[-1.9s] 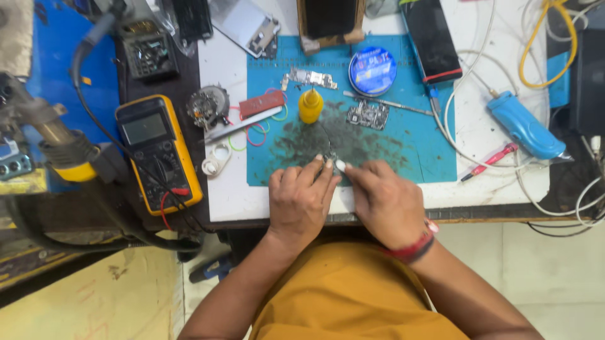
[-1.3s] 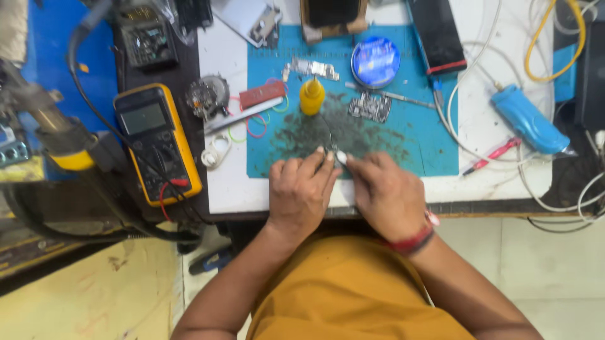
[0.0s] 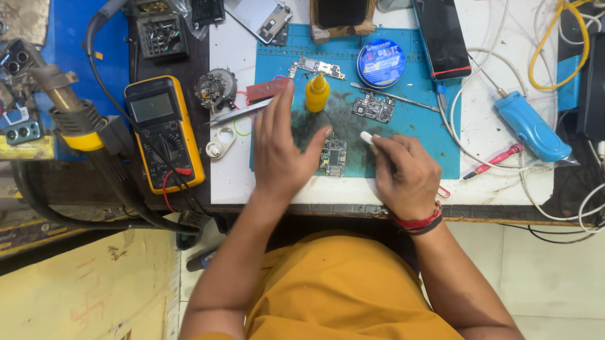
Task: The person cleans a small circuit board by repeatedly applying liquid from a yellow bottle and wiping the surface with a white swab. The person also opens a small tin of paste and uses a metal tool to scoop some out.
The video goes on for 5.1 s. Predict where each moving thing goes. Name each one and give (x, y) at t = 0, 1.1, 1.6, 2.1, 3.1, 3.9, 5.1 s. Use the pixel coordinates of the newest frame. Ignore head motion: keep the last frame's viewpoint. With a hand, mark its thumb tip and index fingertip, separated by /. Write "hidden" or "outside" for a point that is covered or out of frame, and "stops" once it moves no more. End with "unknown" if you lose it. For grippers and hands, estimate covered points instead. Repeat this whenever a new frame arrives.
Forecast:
yellow squeeze bottle: (317, 93) (291, 134) (290, 133) (237, 57) (231, 46) stops
white and red cleaning brush: (368, 138) (366, 137) (369, 136) (368, 141) (339, 144) (340, 144) (340, 150)
left hand: (328, 131)/(292, 89) (271, 132)/(281, 121) (270, 133)/(281, 121) (255, 72)/(229, 45) (345, 176)/(327, 137) stops
right hand: (376, 149)/(376, 140) (373, 146)/(376, 138) (375, 145)/(377, 136) (375, 149)/(378, 140) (356, 150)/(348, 144) (355, 151)/(347, 147) (352, 157)/(346, 152)

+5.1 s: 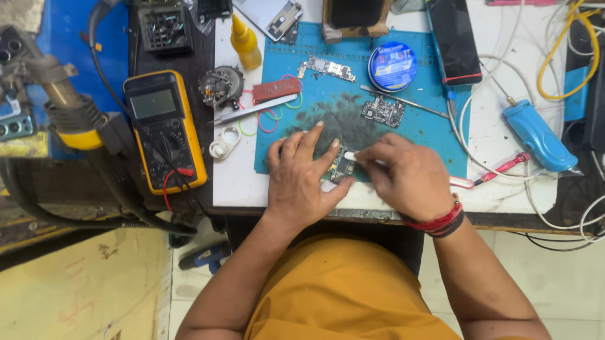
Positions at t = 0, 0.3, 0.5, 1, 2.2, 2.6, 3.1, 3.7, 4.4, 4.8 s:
white and red cleaning brush: (351, 156) (352, 152) (354, 158) (357, 164) (362, 157) (362, 155) (352, 168) (354, 173) (363, 161) (350, 165)
left hand: (351, 181)/(337, 143) (350, 181)/(337, 143) (349, 181)/(336, 144) (349, 183)/(337, 145) (344, 180)/(343, 155) stops
right hand: (363, 163)/(357, 158) (366, 162)/(360, 159) (367, 166)/(358, 162) (370, 171)/(366, 167) (380, 162)/(364, 156) (379, 159)/(368, 154) (379, 177)/(362, 169) (376, 183)/(360, 174) (386, 172)/(363, 162) (382, 174)/(363, 165)

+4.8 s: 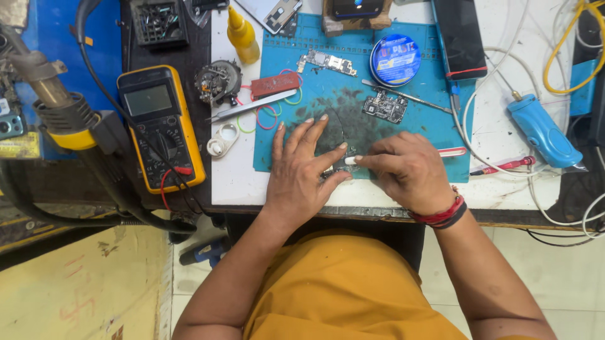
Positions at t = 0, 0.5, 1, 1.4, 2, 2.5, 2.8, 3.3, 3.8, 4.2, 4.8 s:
white and red cleaning brush: (351, 161) (352, 160) (352, 160) (349, 165) (359, 160) (361, 161) (357, 161) (355, 162) (372, 151) (366, 159) (359, 161)
right hand: (383, 169)/(364, 160) (381, 172)/(365, 161) (380, 173)/(363, 163) (376, 174)/(362, 164) (381, 170)/(365, 163) (379, 168)/(364, 161) (379, 172)/(365, 163) (378, 172)/(367, 164) (389, 161)/(379, 154) (377, 168)/(376, 161) (373, 173)/(365, 166)

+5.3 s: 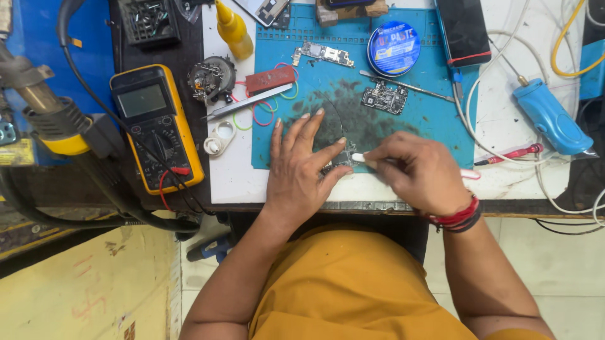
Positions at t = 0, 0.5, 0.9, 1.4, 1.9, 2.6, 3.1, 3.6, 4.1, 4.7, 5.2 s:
white and red cleaning brush: (358, 157) (360, 165) (348, 153) (348, 156) (355, 169) (381, 144) (372, 150) (368, 151) (362, 149) (353, 145) (350, 147)
left hand: (350, 174)/(343, 144) (350, 175)/(342, 146) (350, 174)/(343, 143) (350, 174)/(342, 144) (349, 175)/(341, 145) (352, 175)/(330, 133) (344, 187)/(337, 128) (327, 193)/(336, 130) (351, 179)/(341, 116) stops
right hand: (369, 170)/(362, 162) (370, 176)/(360, 169) (371, 159)/(365, 151) (372, 165)/(363, 155) (372, 179)/(364, 170) (393, 151)/(393, 143) (383, 160)/(382, 150) (378, 162)/(378, 153) (375, 162)/(370, 153) (369, 153)/(363, 149) (367, 154)/(362, 150)

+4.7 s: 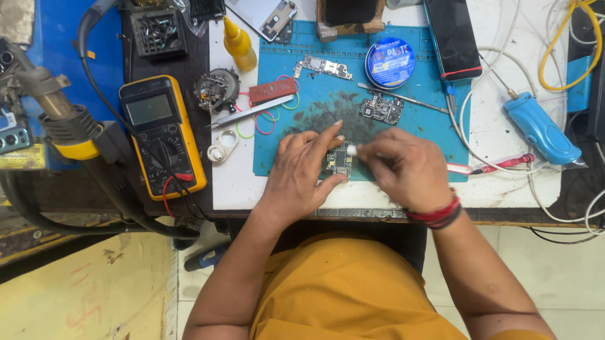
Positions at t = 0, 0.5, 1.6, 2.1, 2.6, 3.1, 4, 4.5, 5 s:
yellow squeeze bottle: (239, 46) (239, 46) (239, 46) (239, 46) (239, 46) (239, 46) (239, 46) (240, 41) (275, 62)
white and red cleaning brush: (352, 150) (349, 152) (347, 172) (372, 152) (350, 158) (347, 155) (389, 141) stops
small dark circuit board: (338, 161) (339, 161) (337, 161) (336, 154) (335, 152) (335, 157) (334, 149) stops
left hand: (345, 181)/(337, 122) (345, 180)/(336, 123) (347, 181)/(338, 125) (352, 179)/(328, 119) (342, 171)/(332, 123) (343, 171)/(333, 125) (342, 161)/(316, 116) (252, 53)/(195, 14) (283, 69)/(268, 41)
right hand: (367, 158)/(361, 154) (365, 159)/(360, 155) (362, 181)/(358, 174) (386, 167)/(381, 153) (363, 188)/(356, 165) (363, 176)/(353, 158) (399, 158)/(398, 144) stops

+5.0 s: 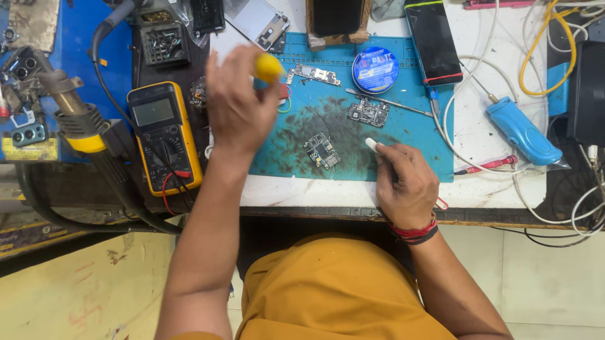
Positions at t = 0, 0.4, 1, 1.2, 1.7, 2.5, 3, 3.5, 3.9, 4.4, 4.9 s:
yellow squeeze bottle: (266, 68) (304, 108) (305, 106) (305, 106) (272, 84) (238, 58) stops
white and red cleaning brush: (372, 144) (373, 141) (372, 141) (373, 142) (372, 144) (370, 143) (335, 152) (336, 154) (329, 147) (337, 157) (337, 158)
left hand: (275, 75)/(260, 49) (306, 113)/(316, 104) (310, 113)/(317, 106) (311, 115)/(317, 107) (285, 97)/(274, 68) (269, 101)/(227, 68) (330, 167)/(313, 123) (331, 170)/(317, 129) stops
right hand: (381, 154)/(380, 145) (381, 152)/(382, 143) (383, 154)/(381, 144) (383, 154)/(382, 144) (380, 158)/(381, 147) (379, 154)/(379, 144) (349, 167)/(342, 157) (347, 166)/(339, 154) (347, 166)/(337, 153) (349, 174)/(341, 159) (350, 173)/(338, 157)

